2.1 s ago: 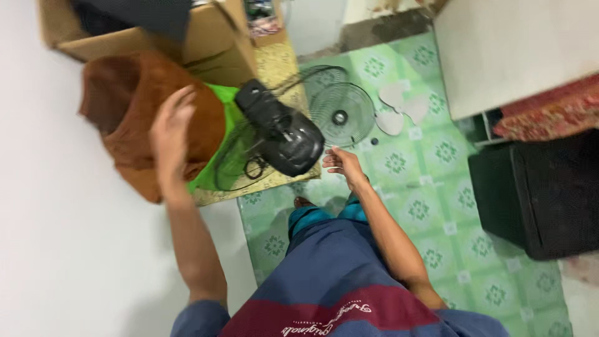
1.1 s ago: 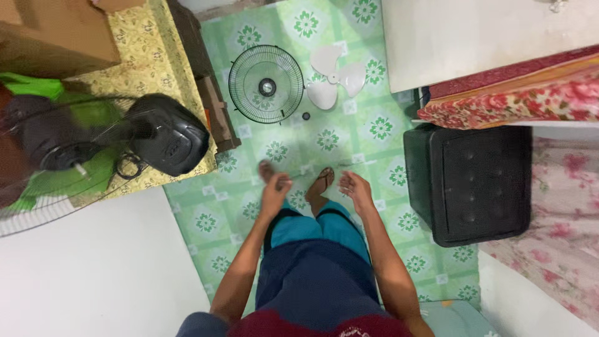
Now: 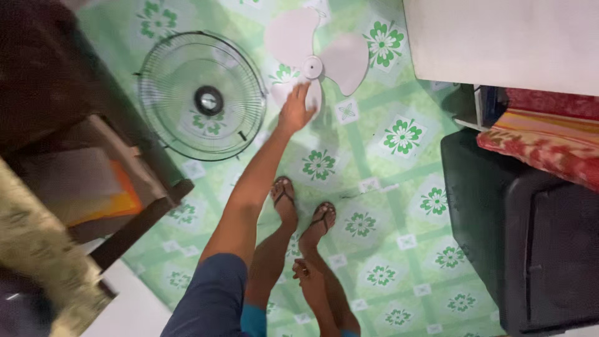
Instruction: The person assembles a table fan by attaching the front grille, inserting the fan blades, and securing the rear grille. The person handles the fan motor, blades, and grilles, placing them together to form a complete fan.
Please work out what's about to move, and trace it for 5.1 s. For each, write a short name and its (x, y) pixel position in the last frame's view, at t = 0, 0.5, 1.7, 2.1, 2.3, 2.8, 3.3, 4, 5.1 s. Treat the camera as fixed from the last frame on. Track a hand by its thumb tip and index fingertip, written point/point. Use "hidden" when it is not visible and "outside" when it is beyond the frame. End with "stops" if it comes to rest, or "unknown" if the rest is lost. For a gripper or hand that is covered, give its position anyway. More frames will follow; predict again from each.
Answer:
white three-blade fan propeller: (313, 66) (307, 78) outside outside outside outside outside outside outside
left hand: (314, 109)/(307, 82) (310, 89)/(315, 67) outside outside outside outside unknown
right hand: (296, 265)/(295, 261) (304, 248)/(299, 245) unknown

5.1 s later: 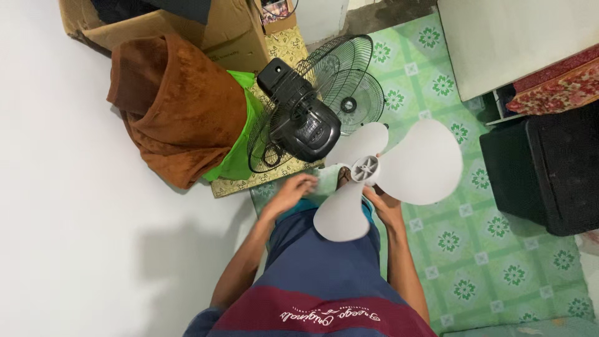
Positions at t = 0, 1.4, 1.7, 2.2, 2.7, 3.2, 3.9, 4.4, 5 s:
white three-blade fan propeller: (365, 169) (344, 130) (341, 131) (336, 128) (332, 123) (334, 123) (344, 123) stops
left hand: (312, 183)/(318, 180) (299, 77)/(290, 57) (299, 77)/(290, 57) (298, 75)/(289, 57) (300, 77)/(292, 59) (302, 78)/(293, 58) (292, 81)/(283, 63) (256, 181)/(265, 179) (338, 197)/(348, 179)
right hand: (363, 188)/(369, 171) (332, 143)/(346, 137) (331, 143)/(345, 136) (325, 137)/(344, 115) (322, 132)/(341, 109) (323, 133)/(344, 108) (337, 147)/(369, 114) (386, 165)/(387, 148) (391, 168)/(380, 166)

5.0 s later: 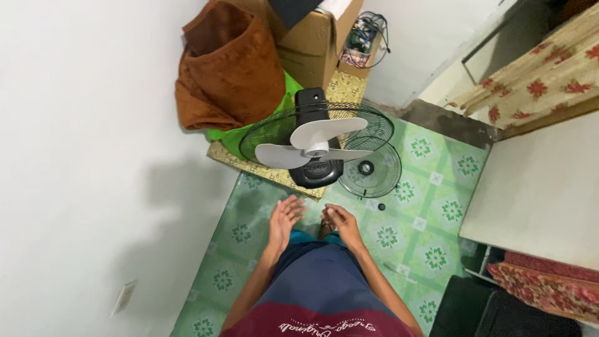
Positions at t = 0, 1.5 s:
left hand: (278, 203)/(295, 198) (253, 198)/(290, 182)
right hand: (332, 211)/(326, 206) (375, 212)/(351, 189)

